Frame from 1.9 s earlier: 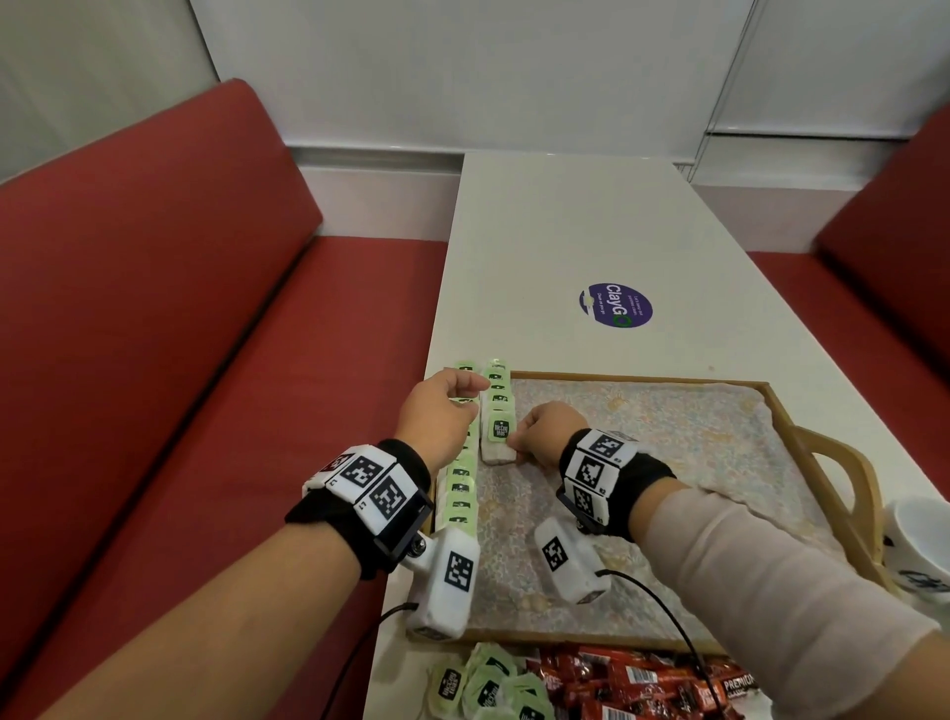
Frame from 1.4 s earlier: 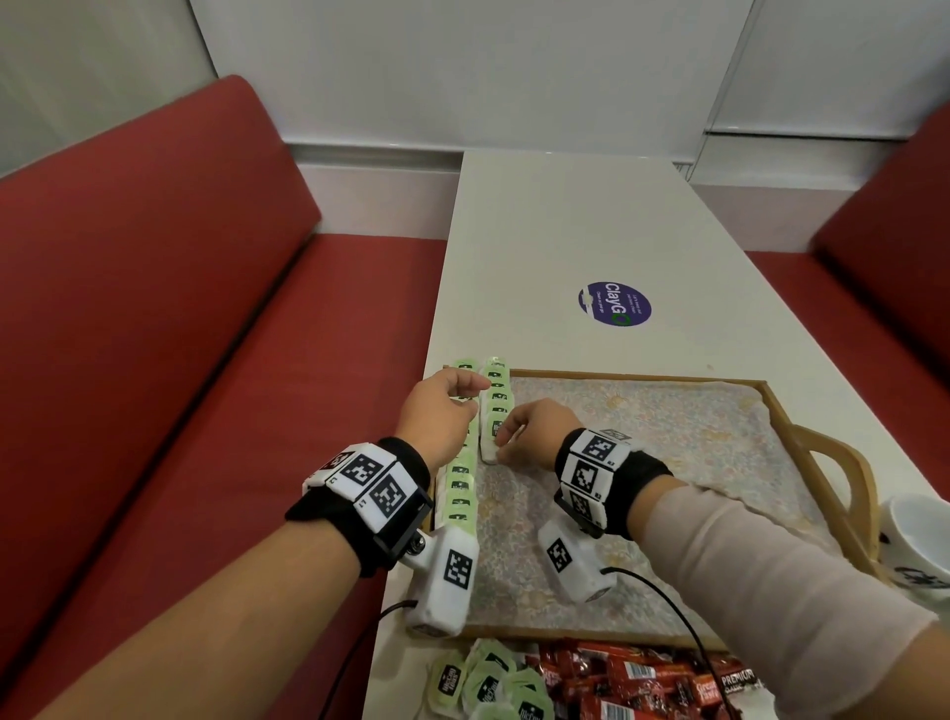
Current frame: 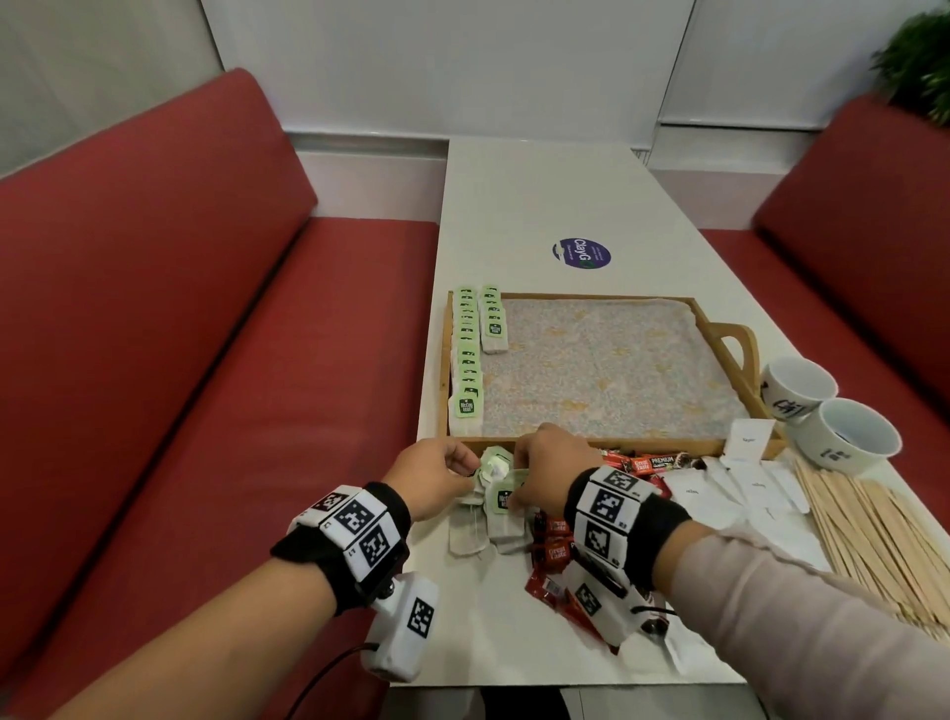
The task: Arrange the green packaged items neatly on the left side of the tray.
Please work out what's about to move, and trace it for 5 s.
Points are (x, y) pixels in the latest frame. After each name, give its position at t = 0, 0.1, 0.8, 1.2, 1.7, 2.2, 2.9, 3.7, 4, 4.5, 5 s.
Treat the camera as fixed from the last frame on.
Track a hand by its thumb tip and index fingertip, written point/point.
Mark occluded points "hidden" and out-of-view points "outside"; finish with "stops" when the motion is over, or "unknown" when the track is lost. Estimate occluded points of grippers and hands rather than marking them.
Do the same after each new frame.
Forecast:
green-tagged tea bag: hidden hidden (504, 371) (489, 340) (472, 320) (481, 333) (478, 309) (472, 305) (472, 306) (491, 311) (501, 294)
green-tagged tea bag: (500, 502) (500, 502) (484, 378) (465, 347) (455, 328) (443, 316) (440, 317) (439, 319) (437, 313) (458, 323) (436, 311)
left hand: (473, 477)/(479, 463) (474, 482)/(480, 468) (508, 394)/(515, 377) (489, 352)/(491, 328) (472, 328)/(481, 317) (455, 313)/(463, 305) (462, 310)/(467, 301) (471, 319)/(467, 305) (472, 305)/(467, 296) (486, 322)/(482, 307) (460, 304)/(456, 297)
right hand: (506, 503)/(515, 471) (505, 500)/(512, 478) (485, 374)/(502, 368) (502, 324)/(495, 338) (484, 358)/(496, 353) (502, 348)/(508, 342) (493, 324)/(501, 325) (492, 319)/(500, 321) (483, 333)/(487, 334) (520, 325)/(502, 316) (503, 286)/(508, 291)

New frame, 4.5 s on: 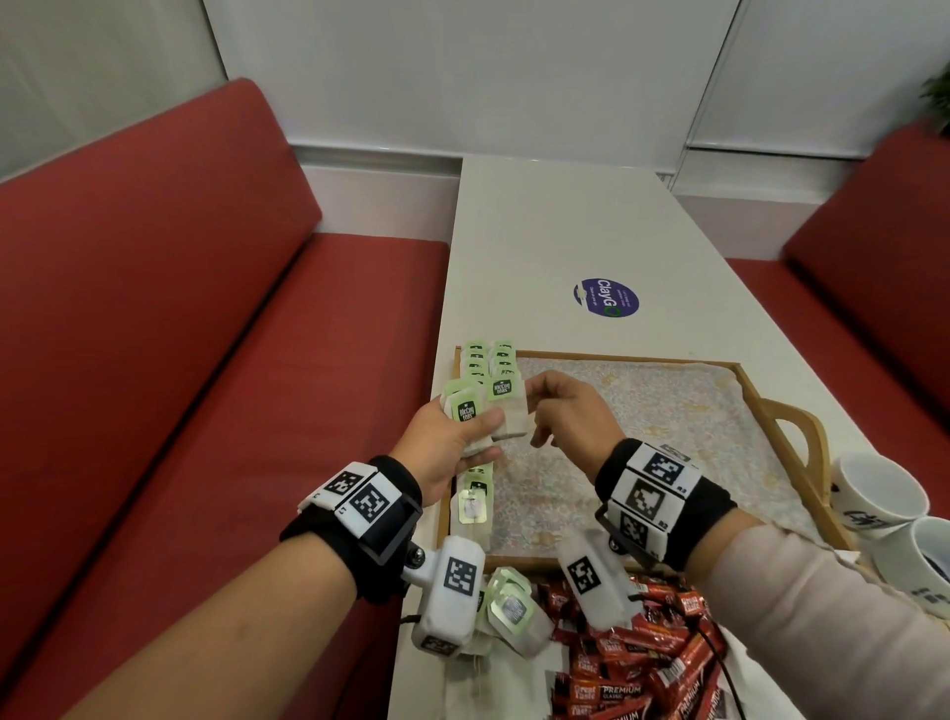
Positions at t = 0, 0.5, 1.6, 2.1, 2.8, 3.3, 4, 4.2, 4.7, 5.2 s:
green-tagged tea bag: (508, 401) (519, 374) (510, 421) stops
green-tagged tea bag: hidden hidden (446, 384) (478, 391) (499, 376) (508, 384) (498, 377) (495, 380) (508, 381) (513, 390)
green-tagged tea bag: (466, 410) (440, 390) (446, 384) (472, 391) (446, 371) (471, 394) (459, 388) (455, 386) (468, 388) (473, 396)
left hand: (500, 411)/(496, 390) (469, 382)/(464, 372) (448, 338)/(467, 358) (477, 372)/(496, 361) (467, 359)/(473, 356) (497, 374)/(498, 369) (490, 381)/(485, 366) (482, 378)/(475, 364) (501, 381)/(495, 370) (507, 395)/(502, 373)
right hand: (541, 414)/(520, 405) (522, 359)/(527, 368) (496, 369)/(511, 370) (492, 358)/(481, 354) (507, 355)/(520, 362) (510, 357)/(520, 366) (507, 393)/(495, 389) (511, 410)/(503, 403) (503, 421)/(502, 392) (504, 387)/(512, 367)

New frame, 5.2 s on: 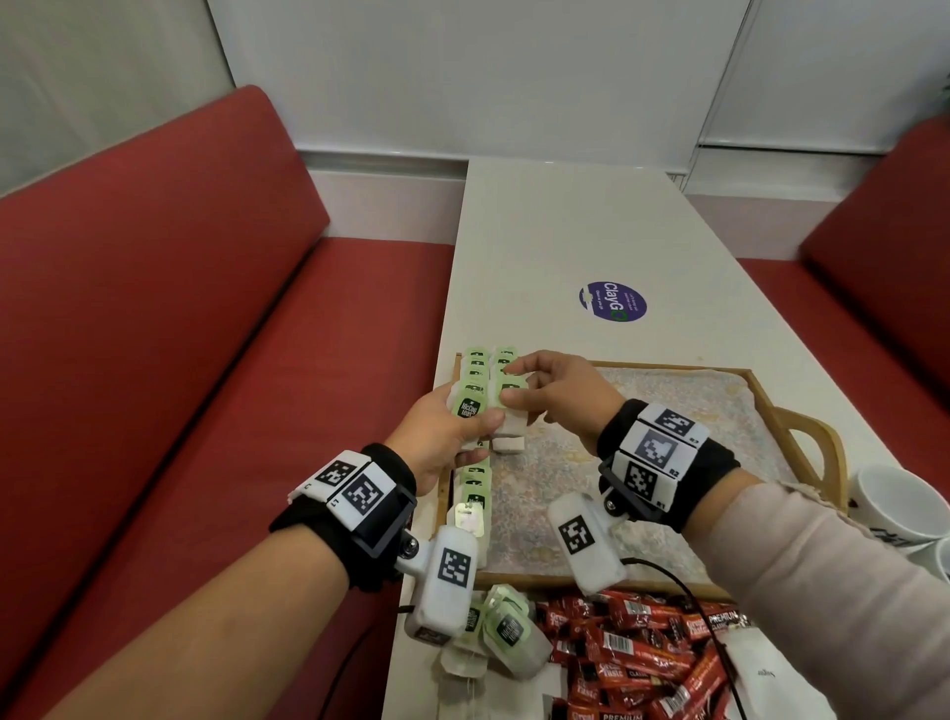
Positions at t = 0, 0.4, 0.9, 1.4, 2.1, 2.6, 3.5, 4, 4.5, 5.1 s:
green-tagged tea bag: (511, 401) (515, 410) (506, 437) (507, 439) (507, 439) (507, 439) hidden hidden hidden hidden
green-tagged tea bag: hidden hidden (449, 393) (450, 389) (480, 404) (514, 374) (506, 454) (507, 448) (506, 448) hidden
green-tagged tea bag: (469, 407) (448, 389) (449, 392) (451, 391) (475, 406) (464, 380) (460, 382) (459, 382) (470, 383) (510, 453)
left hand: (504, 406)/(499, 383) (477, 373)/(474, 372) (457, 348)/(468, 360) (440, 348)/(477, 369) (484, 393)/(497, 377) (456, 378)/(472, 375) (452, 380)/(467, 372) (453, 379)/(468, 372) (466, 382)/(475, 384) (475, 411)/(479, 399)
right hand: (501, 398)/(509, 377) (519, 408)/(523, 399) (511, 424)/(514, 420) (504, 416)/(514, 409) (484, 394)/(495, 381) (528, 355)/(539, 354) (507, 440)/(517, 438) (503, 431)/(526, 420) (492, 380)/(491, 390) (511, 444)/(519, 444)

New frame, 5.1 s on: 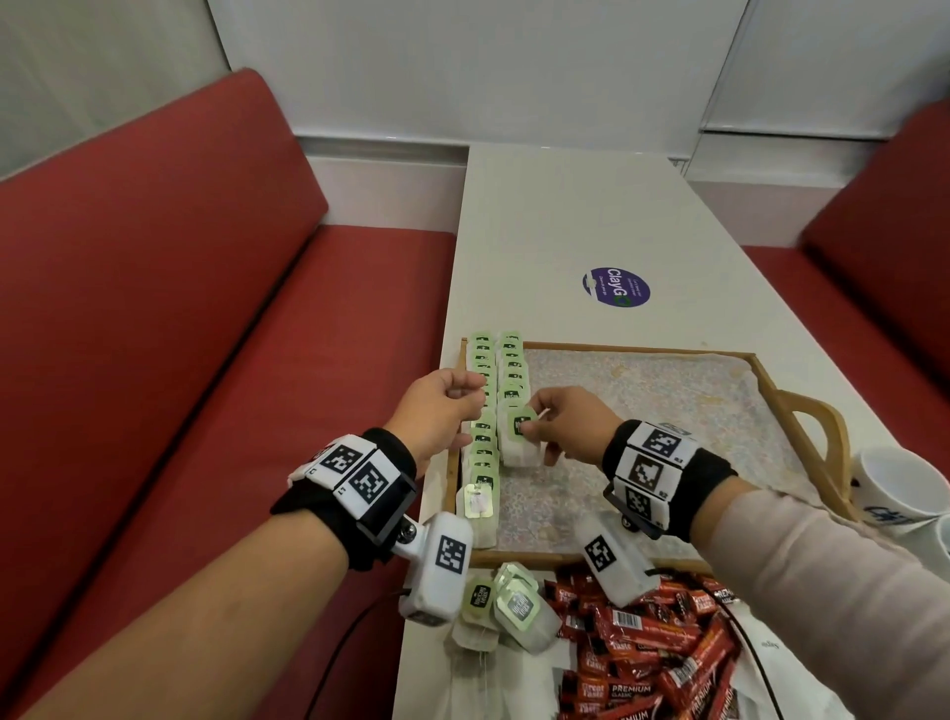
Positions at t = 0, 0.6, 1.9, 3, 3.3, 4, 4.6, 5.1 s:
green-tagged tea bag: hidden hidden (524, 617) (510, 629) (506, 620) (511, 538) (504, 477) (544, 416)
green-tagged tea bag: hidden hidden hidden hidden hidden hidden (487, 509) (473, 461)
green-tagged tea bag: hidden hidden (479, 616) (492, 610) (496, 594) (499, 557) (487, 514) (473, 465)
left hand: (483, 393)/(488, 381) (482, 396)/(486, 381) (469, 492)/(476, 480) (482, 598)/(477, 570) (487, 606)/(476, 566) (496, 513)/(511, 526) (488, 490)/(502, 482) (469, 444)/(481, 440)
right hand: (519, 426)/(527, 426) (516, 447)/(539, 437) (523, 576)/(525, 554) (512, 623)/(520, 586) (511, 627)/(507, 582) (499, 563)/(512, 553) (507, 458)/(517, 482) (551, 393)/(554, 411)

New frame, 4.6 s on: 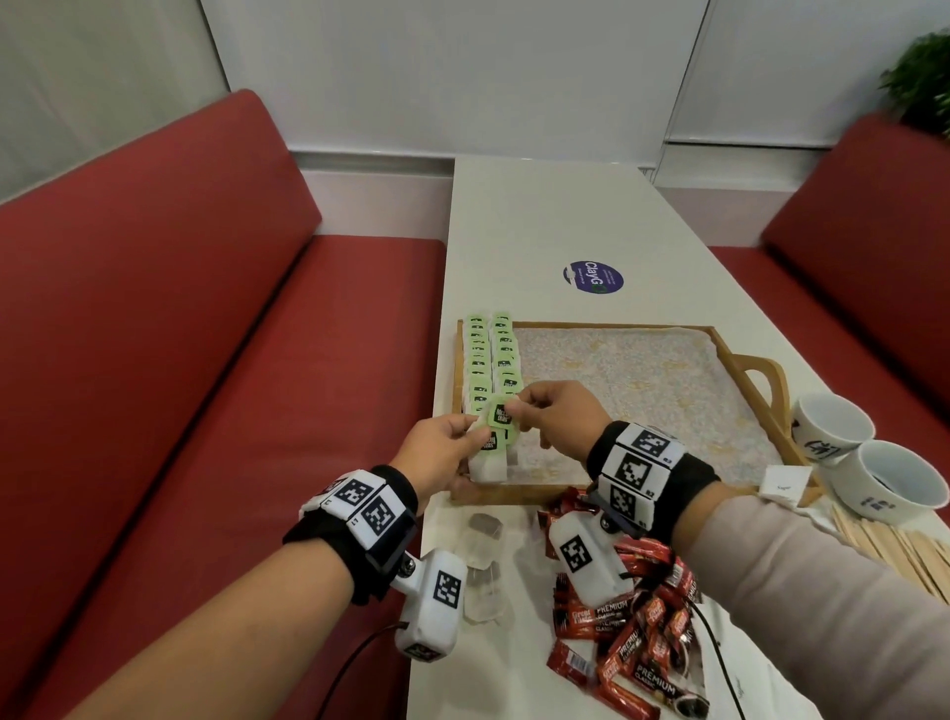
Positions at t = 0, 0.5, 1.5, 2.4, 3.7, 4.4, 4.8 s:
green-tagged tea bag: (502, 417) (533, 371) (510, 416) (510, 412) hidden hidden hidden
green-tagged tea bag: (488, 447) (474, 411) (459, 384) (494, 377) (513, 429) hidden hidden
green-tagged tea bag: (488, 450) (475, 414) (460, 385) (463, 396) (462, 397) (505, 433) (513, 443)
left hand: (489, 430)/(499, 425) (470, 396)/(480, 395) (453, 370)/(465, 368) (460, 377)/(462, 381) (458, 375)/(460, 380) (498, 417)/(493, 410) (489, 411)/(487, 406)
right hand: (504, 401)/(513, 419) (538, 353)/(541, 367) (508, 405)/(511, 401) (498, 358)/(500, 364) (508, 423)/(504, 422) (508, 419)/(510, 415) (520, 430)/(522, 426)

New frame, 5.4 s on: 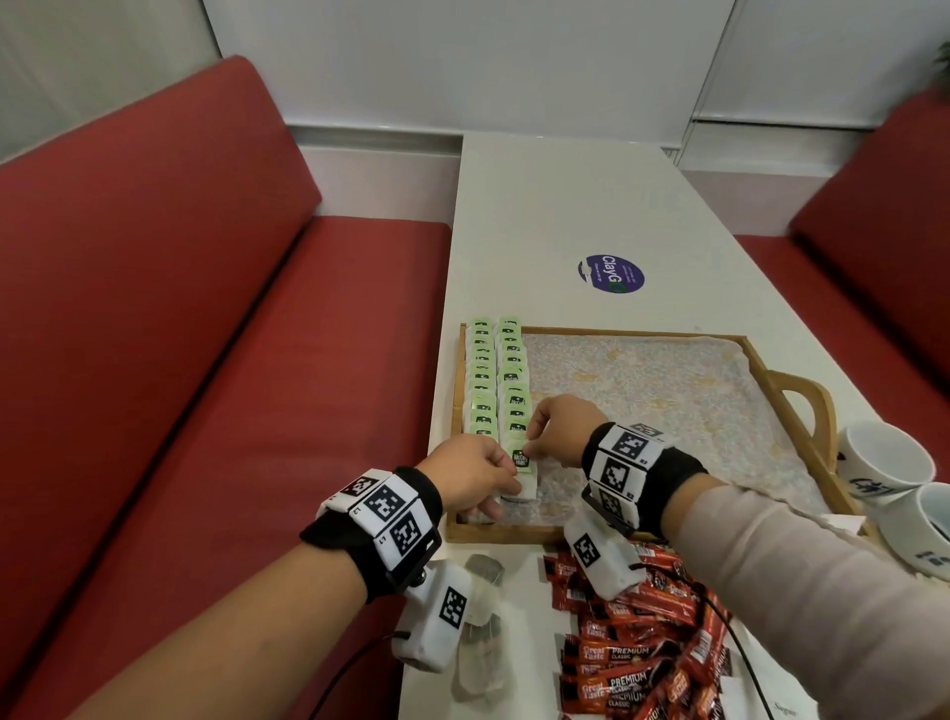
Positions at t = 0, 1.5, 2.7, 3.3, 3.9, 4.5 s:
green-tagged tea bag: (482, 585) (481, 586) (478, 511) (476, 481) (473, 459) (484, 464)
green-tagged tea bag: (481, 658) (482, 654) hidden (545, 484) (519, 481) (519, 481)
left hand: (518, 483)/(514, 472) (459, 622)/(488, 595) (472, 501)/(486, 485) (472, 472)/(485, 451) (468, 445)/(479, 432) (482, 449)/(490, 434)
right hand: (522, 451)/(533, 441) outside/(492, 665) (462, 631)/(463, 621) (554, 468)/(556, 483) (525, 469)/(528, 471) (516, 461)/(532, 456)

